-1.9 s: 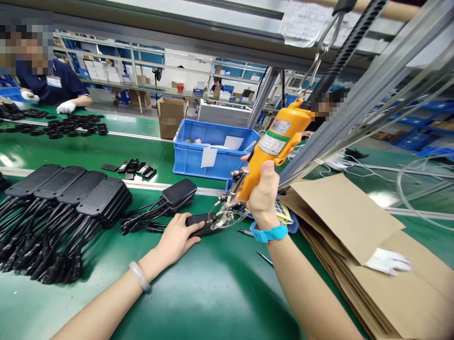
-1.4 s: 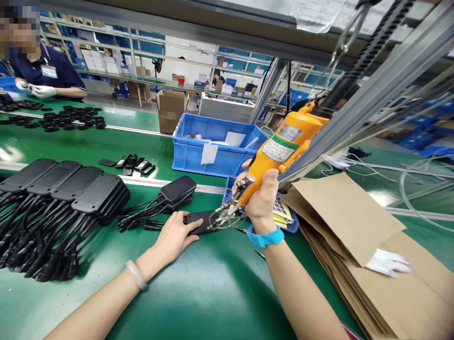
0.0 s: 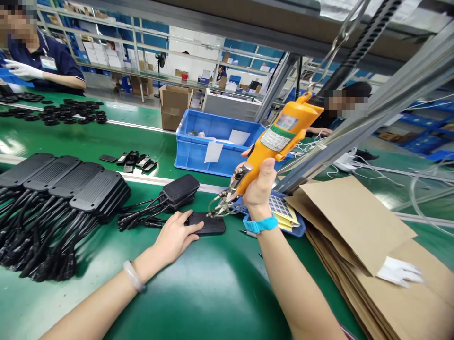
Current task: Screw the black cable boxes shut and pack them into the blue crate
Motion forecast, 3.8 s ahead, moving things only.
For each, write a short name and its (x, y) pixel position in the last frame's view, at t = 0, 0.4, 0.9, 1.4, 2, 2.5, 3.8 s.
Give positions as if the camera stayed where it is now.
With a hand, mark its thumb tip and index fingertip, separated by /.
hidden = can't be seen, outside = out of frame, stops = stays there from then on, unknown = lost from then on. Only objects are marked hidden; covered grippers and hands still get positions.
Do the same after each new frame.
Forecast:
orange electric screwdriver: (275, 142) (329, 86) (238, 131) (241, 145) (259, 142) (248, 150) (239, 114)
stack of black cable boxes: (181, 190) (181, 190) (181, 190) (181, 190) (181, 190) (181, 190) (186, 225)
left hand: (196, 235)/(202, 225) (198, 238)/(202, 224) (197, 237)/(203, 224) (199, 238)/(202, 223) (199, 239)/(197, 211) (200, 239)/(197, 216) (183, 233)/(185, 211)
right hand: (271, 159)/(243, 158) (314, 120)/(272, 106) (231, 148)/(213, 151) (234, 160)/(214, 160) (251, 164)/(227, 153) (240, 171)/(219, 171) (240, 207)/(238, 189)

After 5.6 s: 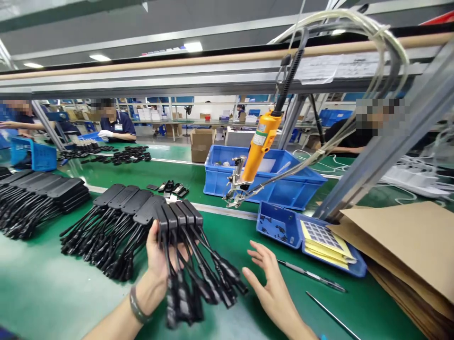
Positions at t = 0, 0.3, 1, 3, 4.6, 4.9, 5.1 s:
stack of black cable boxes: (179, 223) (190, 233) (214, 256) (206, 294) (206, 290) stops
right hand: (247, 265)/(249, 243) (248, 265)/(246, 249) (233, 285)/(232, 244) unknown

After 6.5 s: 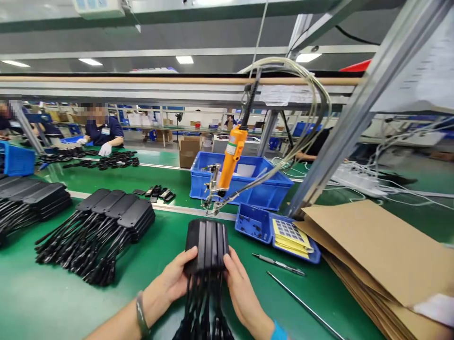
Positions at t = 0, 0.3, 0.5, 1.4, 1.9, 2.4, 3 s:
stack of black cable boxes: (206, 246) (206, 250) (207, 250) (209, 253) (202, 249) (195, 244) (204, 255)
left hand: (202, 249)/(208, 253) (188, 251)/(200, 257) (188, 253)/(197, 259) (187, 248)/(197, 246) unknown

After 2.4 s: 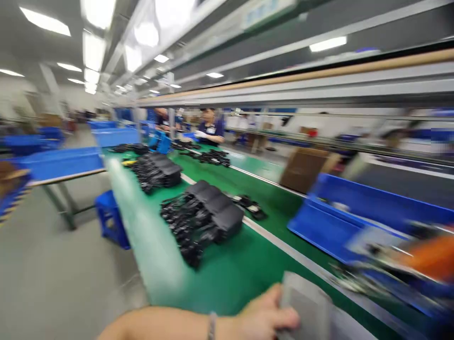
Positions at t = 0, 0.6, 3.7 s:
stack of black cable boxes: (309, 310) (316, 339) (286, 326)
black cable box: hidden (305, 326) (295, 329)
left hand: (309, 322)/(308, 293) outside/(310, 291) (306, 331)/(294, 292)
right hand: (275, 306)/(271, 292) outside outside/(313, 336)

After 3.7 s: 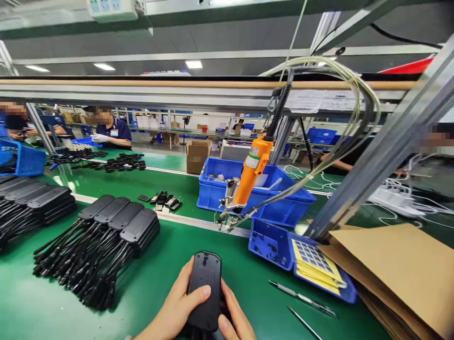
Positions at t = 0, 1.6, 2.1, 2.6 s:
black cable box: (205, 288) hidden hidden outside

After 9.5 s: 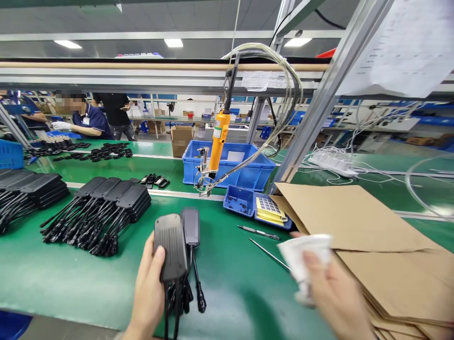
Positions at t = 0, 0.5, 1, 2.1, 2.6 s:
stack of black cable boxes: (190, 228) (188, 222) (190, 218) (202, 226) (204, 228)
black cable box: (170, 246) (186, 220) (183, 212) hidden hidden
white cloth glove: (305, 260) (393, 266) stops
left hand: (165, 243)/(161, 232) (188, 220)/(180, 206) (185, 213)/(193, 217) (199, 235)/(200, 234) (198, 230)/(201, 233)
right hand: (302, 249)/(294, 253) (242, 242)/(238, 236) (198, 241)/(202, 217) (219, 236)/(225, 217) (212, 239)/(227, 217)

